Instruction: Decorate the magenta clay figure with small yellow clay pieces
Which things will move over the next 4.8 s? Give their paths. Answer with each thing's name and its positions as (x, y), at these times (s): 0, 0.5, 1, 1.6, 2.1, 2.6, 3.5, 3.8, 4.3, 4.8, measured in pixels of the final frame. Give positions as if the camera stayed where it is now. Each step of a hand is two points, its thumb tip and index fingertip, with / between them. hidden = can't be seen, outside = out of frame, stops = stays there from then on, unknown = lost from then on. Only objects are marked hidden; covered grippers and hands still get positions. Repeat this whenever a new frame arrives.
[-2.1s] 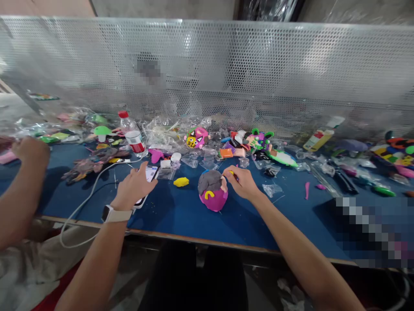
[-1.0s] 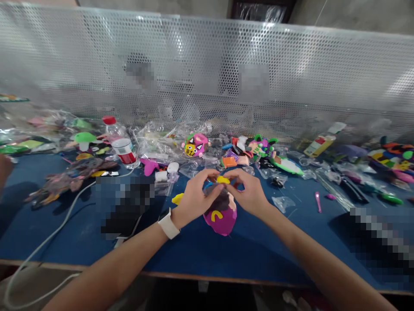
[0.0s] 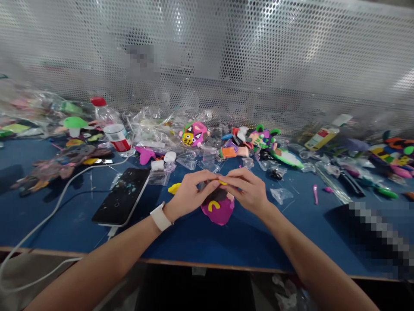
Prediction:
yellow clay lump: (174, 187) (174, 187) (174, 187) (174, 187) (174, 187) (182, 189) (194, 176) (196, 178) (191, 178) (180, 182)
thin yellow clay strip: (223, 183) (217, 179) (216, 178) (218, 180) (257, 158) (234, 169) (239, 172) (235, 172) (228, 173) (225, 180)
left hand: (219, 182)/(223, 182) (218, 183)/(220, 176) (217, 180)/(221, 175) (219, 183)/(221, 178) (184, 161)/(189, 159) (176, 186)/(181, 188) (189, 182)/(193, 169) (191, 182)/(192, 178) (188, 177)/(190, 178) (215, 186)/(218, 184)
right hand: (223, 184)/(216, 179) (222, 182)/(219, 180) (224, 180)/(220, 179) (224, 182)/(217, 178) (256, 158)/(251, 153) (238, 169)/(231, 166) (227, 172)/(232, 173) (251, 169)/(243, 180) (226, 175)/(221, 169) (222, 181)/(222, 174)

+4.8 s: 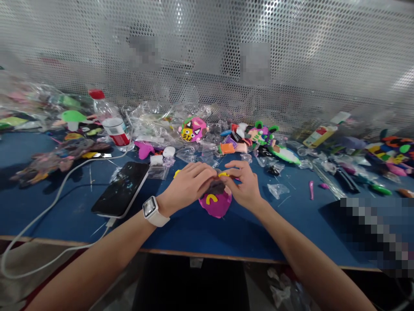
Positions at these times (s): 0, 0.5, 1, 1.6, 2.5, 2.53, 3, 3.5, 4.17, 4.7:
magenta and gray clay figure: (215, 198) (215, 198) (215, 198) (215, 198) (215, 198) (215, 198) (216, 193) (211, 188) (212, 194) (212, 194)
thin yellow clay strip: (223, 175) (217, 178) (220, 177) (226, 173) (234, 173) (236, 175) (239, 192) (237, 191) (227, 185) (219, 180)
left hand: (213, 180)/(215, 178) (216, 182)/(220, 174) (216, 182)/(223, 175) (214, 180)/(218, 160) (195, 176)/(196, 178) (194, 176)/(196, 179) (193, 181)/(193, 186) (192, 176)/(192, 180) (219, 189)/(224, 186) (218, 182)/(220, 179)
right hand: (220, 175)/(220, 168) (224, 178)/(217, 164) (220, 178)/(222, 170) (225, 174)/(221, 170) (230, 165)/(230, 174) (231, 167)/(232, 176) (230, 187)/(232, 197) (229, 186)/(230, 196) (214, 191)/(217, 186) (219, 186)/(223, 179)

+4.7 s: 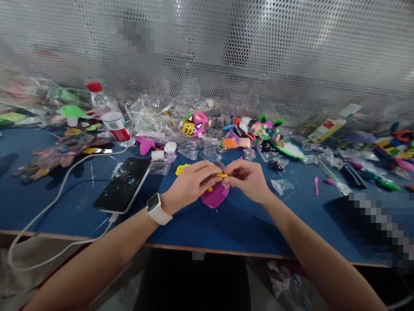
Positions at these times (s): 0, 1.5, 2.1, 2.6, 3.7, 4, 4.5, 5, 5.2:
thin yellow clay strip: (221, 175) (219, 175) (220, 175) (220, 174) (222, 171) (222, 170) (222, 174) (221, 186) (221, 187)
right hand: (222, 182)/(225, 175) (221, 178)/(226, 174) (222, 176)/(229, 174) (221, 178)/(228, 173) (223, 174)/(221, 168) (225, 172)/(217, 168) (224, 176)/(222, 175) (225, 187)/(223, 187) (225, 187)/(223, 187)

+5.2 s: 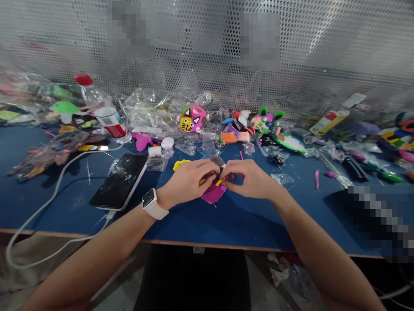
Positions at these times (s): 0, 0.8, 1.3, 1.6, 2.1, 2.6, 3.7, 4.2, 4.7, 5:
left hand: (214, 175)/(217, 176) (217, 184)/(218, 182) (218, 184)/(217, 187) (219, 187)/(219, 188) (220, 188)/(220, 186) (215, 182)/(219, 186) (213, 186)/(215, 193) (210, 175)/(219, 175) (182, 162)/(177, 162) (187, 166)/(183, 166)

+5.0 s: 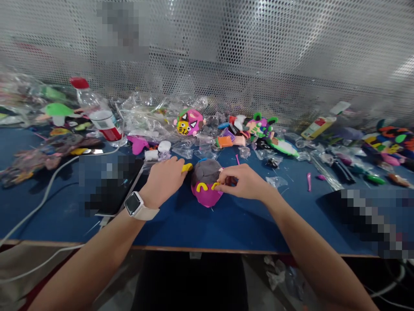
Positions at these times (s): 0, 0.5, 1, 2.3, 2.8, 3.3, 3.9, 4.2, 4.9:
yellow clay lump: (186, 168) (208, 162) (211, 176) (208, 178) (191, 159) hidden hidden hidden hidden
small yellow clay ball: hidden hidden hidden (220, 178) (261, 144) (235, 165) hidden hidden hidden
left hand: (185, 170)/(181, 170) (204, 166)/(205, 159) (217, 183)/(221, 168) (218, 186)/(222, 173) (190, 160)/(195, 158) (191, 169)/(182, 176) (192, 163)/(183, 172) (190, 164)/(185, 171) (184, 169)/(187, 162)
right hand: (216, 188)/(223, 187) (219, 172)/(219, 163) (217, 176)/(215, 175) (215, 178)/(216, 178) (258, 140)/(258, 141) (223, 167)/(228, 168) (237, 162)/(236, 179) (228, 163)/(223, 169) (218, 173)/(214, 170)

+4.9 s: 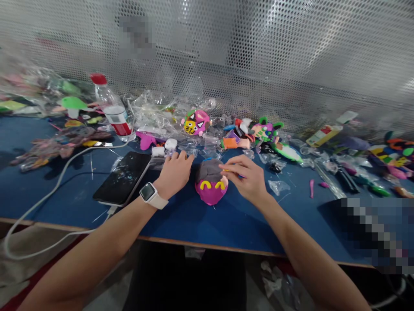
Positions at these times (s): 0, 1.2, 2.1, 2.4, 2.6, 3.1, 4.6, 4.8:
small yellow clay ball: hidden hidden (230, 181) (230, 179) (231, 175) hidden (217, 185) (217, 185)
left hand: (188, 166)/(192, 160) (221, 182)/(227, 176) (222, 186)/(242, 183) (222, 188)/(236, 186) (223, 188)/(237, 186) (223, 185)/(233, 176) (219, 181)/(228, 177) (220, 181)/(230, 176)
right hand: (223, 171)/(218, 169) (216, 181)/(218, 159) (237, 176)/(228, 178) (237, 182)/(228, 178) (231, 177)/(229, 171) (221, 186)/(224, 160) (221, 183)/(219, 156) (220, 183)/(219, 157)

